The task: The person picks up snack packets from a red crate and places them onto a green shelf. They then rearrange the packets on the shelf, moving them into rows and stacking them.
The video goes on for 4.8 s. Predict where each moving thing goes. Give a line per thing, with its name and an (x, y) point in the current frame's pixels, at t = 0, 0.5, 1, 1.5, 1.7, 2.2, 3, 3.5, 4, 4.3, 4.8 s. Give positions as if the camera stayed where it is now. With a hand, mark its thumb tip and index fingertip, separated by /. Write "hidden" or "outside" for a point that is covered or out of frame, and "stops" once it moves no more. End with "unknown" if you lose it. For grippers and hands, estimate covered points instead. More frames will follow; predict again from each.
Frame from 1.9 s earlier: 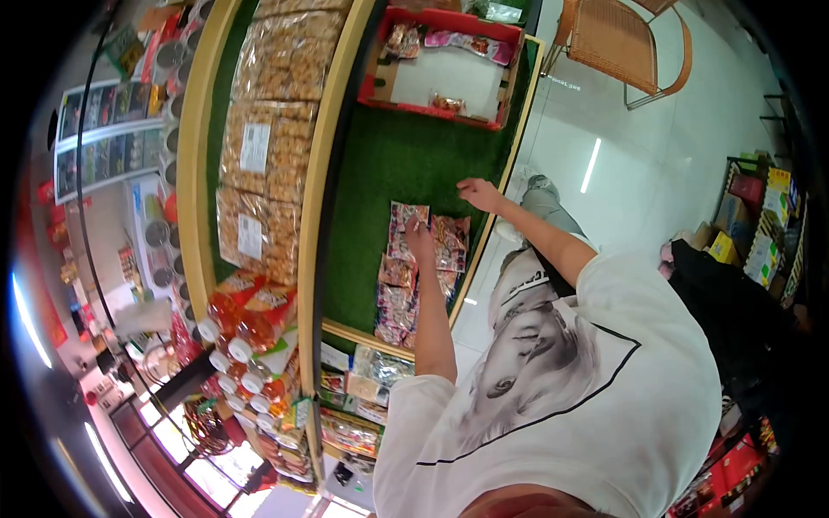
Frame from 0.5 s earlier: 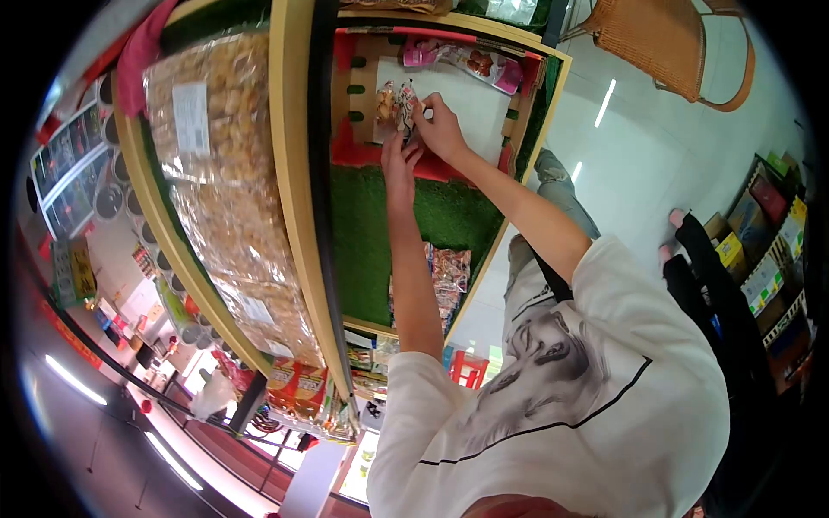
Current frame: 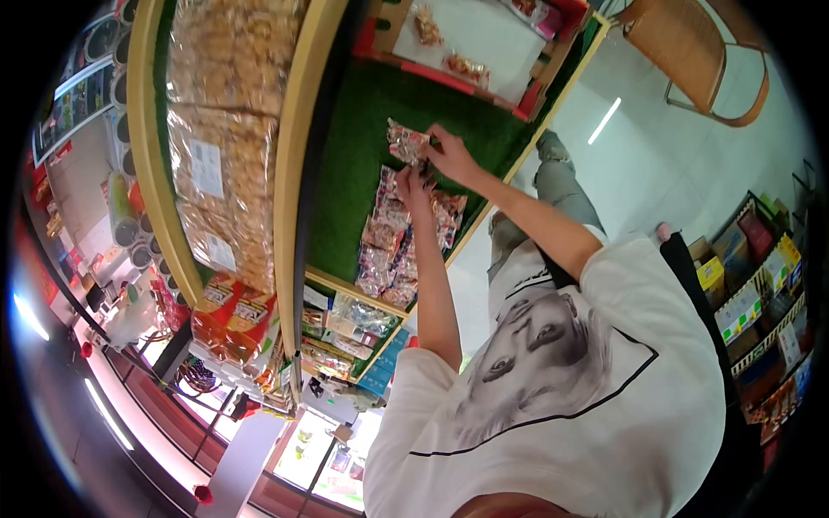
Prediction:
pink and blue patterned snack packet: (407, 142) (407, 159) stops
left hand: (414, 168)/(410, 163) (415, 205)/(407, 194) (488, 255)/(488, 247) (499, 262)/(501, 254) (495, 264)/(497, 255) (515, 196)/(489, 186) (520, 170)/(505, 168) stops
right hand: (425, 145)/(429, 139) (438, 175)/(441, 152) (552, 202)/(550, 196) (575, 188)/(570, 184) (583, 197)/(577, 192) (612, 212)/(607, 209) (624, 208)/(629, 210) (626, 201)/(632, 192) (617, 200)/(622, 200) (602, 201)/(611, 190) (595, 192)/(612, 192)

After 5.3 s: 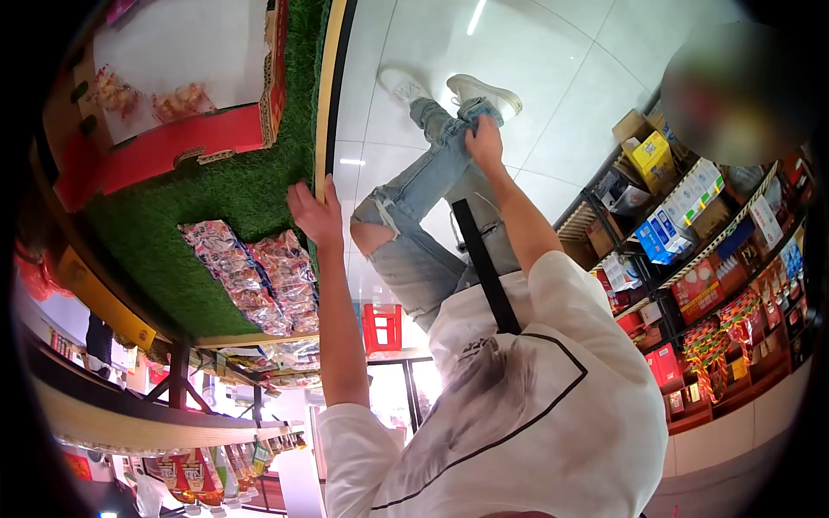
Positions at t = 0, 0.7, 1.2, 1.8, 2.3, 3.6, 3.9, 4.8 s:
right hand: (469, 131)/(479, 124) (496, 119)/(497, 128) (487, 114)/(488, 105) (497, 108)/(499, 101) (501, 111)/(502, 99) (488, 112)/(494, 114) (485, 112)/(490, 114) (483, 105)/(484, 111)

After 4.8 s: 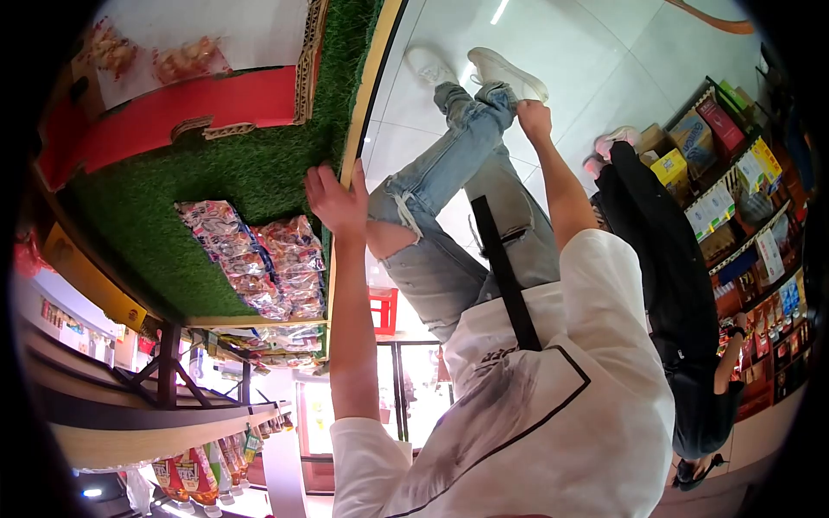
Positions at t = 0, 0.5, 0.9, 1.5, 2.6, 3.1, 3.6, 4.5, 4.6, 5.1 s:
right hand: (523, 101)/(522, 108) (512, 86)/(510, 92) (502, 93)/(504, 90) (489, 93)/(500, 86) (501, 104)/(506, 109) (493, 108)/(495, 109) (502, 98)/(506, 93) (496, 89)/(496, 90) stops

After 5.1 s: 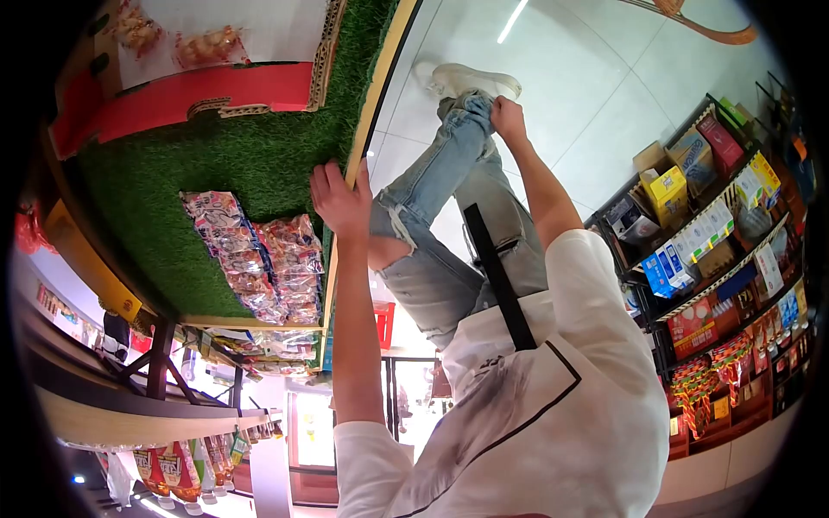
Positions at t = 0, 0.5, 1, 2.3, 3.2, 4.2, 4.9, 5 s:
small clear-wrapped brown snack: (210, 48) (210, 48) (210, 48) (210, 48) (192, 56) (208, 50) (278, 200) (275, 211)
left hand: (362, 160)/(336, 165) (362, 160)/(337, 165) (363, 160)/(337, 165) (371, 301)/(367, 291) (285, 286)/(289, 275) (217, 241)/(231, 208) (259, 225)/(263, 207) (260, 239)/(264, 226)
right hand: (495, 102)/(495, 103) (498, 120)/(500, 123) (508, 104)/(509, 110) (463, 178)/(464, 170) (155, 110)/(166, 71) (150, 131)/(179, 79) (273, 262)/(257, 224) (277, 264)/(261, 233)

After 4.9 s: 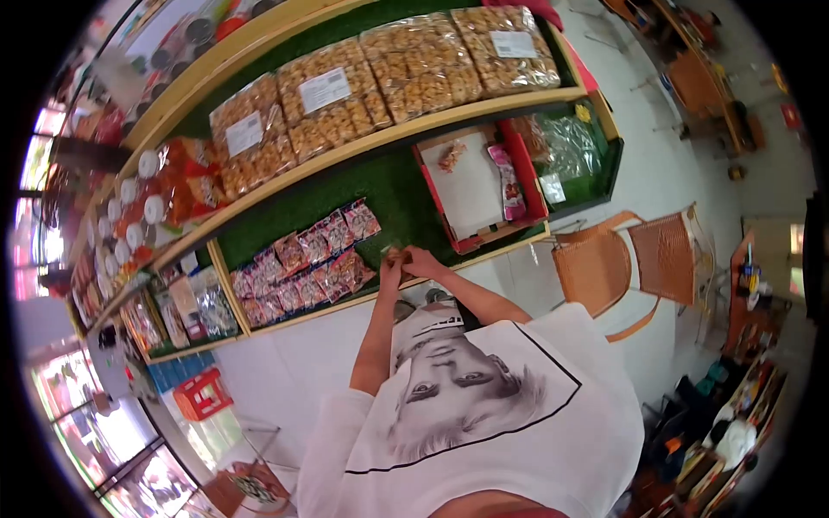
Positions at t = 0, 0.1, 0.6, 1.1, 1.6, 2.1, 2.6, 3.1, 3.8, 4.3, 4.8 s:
small clear-wrapped brown snack: (394, 256) (384, 257) (371, 261) (378, 268) stops
small clear-wrapped brown snack: (451, 155) (451, 155) (451, 155) (457, 152) (447, 178) (411, 244) (401, 259) (401, 255) (396, 263) stops
long pink snack pouch: (506, 181) (506, 181) (506, 181) (506, 181) (506, 181) (506, 181) (506, 181) (503, 175) (412, 286) (383, 312) (409, 242)
left hand: (399, 253)/(396, 251) (390, 256)/(387, 255) (380, 263)/(362, 259) (409, 222)/(402, 212) (445, 179)/(440, 171) (406, 243)/(404, 242) (398, 261)/(385, 253) (422, 262)/(408, 246) (408, 284)/(410, 279) (382, 331)/(386, 326) (403, 252)/(397, 249)
right hand: (402, 266)/(405, 253) (393, 268)/(393, 255) (391, 248)/(388, 240) (458, 151)/(466, 158) (451, 177)/(454, 178) (416, 246)/(421, 236) (499, 192)/(505, 191) (506, 201)/(517, 200) (417, 317)/(415, 313) (389, 326)/(391, 316) (408, 252)/(415, 246)

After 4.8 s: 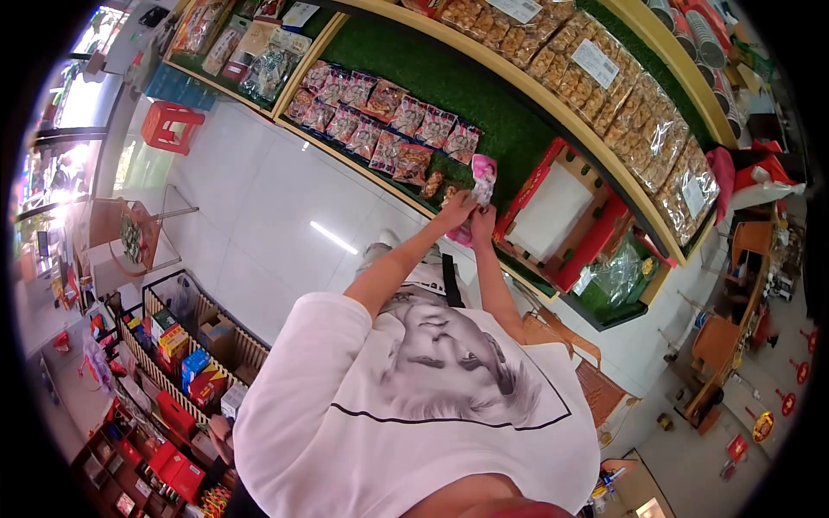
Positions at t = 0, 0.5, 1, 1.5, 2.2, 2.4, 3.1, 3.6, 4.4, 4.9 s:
long pink snack pouch: (477, 197) (487, 175) stops
pink and blue patterned snack packet: (317, 76) (317, 76) (317, 76) (317, 76) (317, 76) (317, 76) (318, 78) (307, 75) (430, 221) (540, 243)
left hand: (475, 201)/(470, 193) (401, 207)/(397, 200) (322, 236)/(323, 236) (284, 219)/(286, 219) (281, 81)/(278, 75) (293, 73)/(289, 68) (299, 78)/(294, 76) (292, 75)/(286, 72) (416, 231)/(418, 227) (529, 258)/(529, 250)
right hand: (474, 204)/(481, 205) (464, 217)/(476, 212) (434, 207)/(436, 212) (333, 172)/(338, 175) (300, 63)/(310, 65) (302, 63)/(313, 61) (307, 70)/(325, 70) (301, 64)/(312, 63) (431, 235)/(445, 234) (547, 265)/(555, 263)

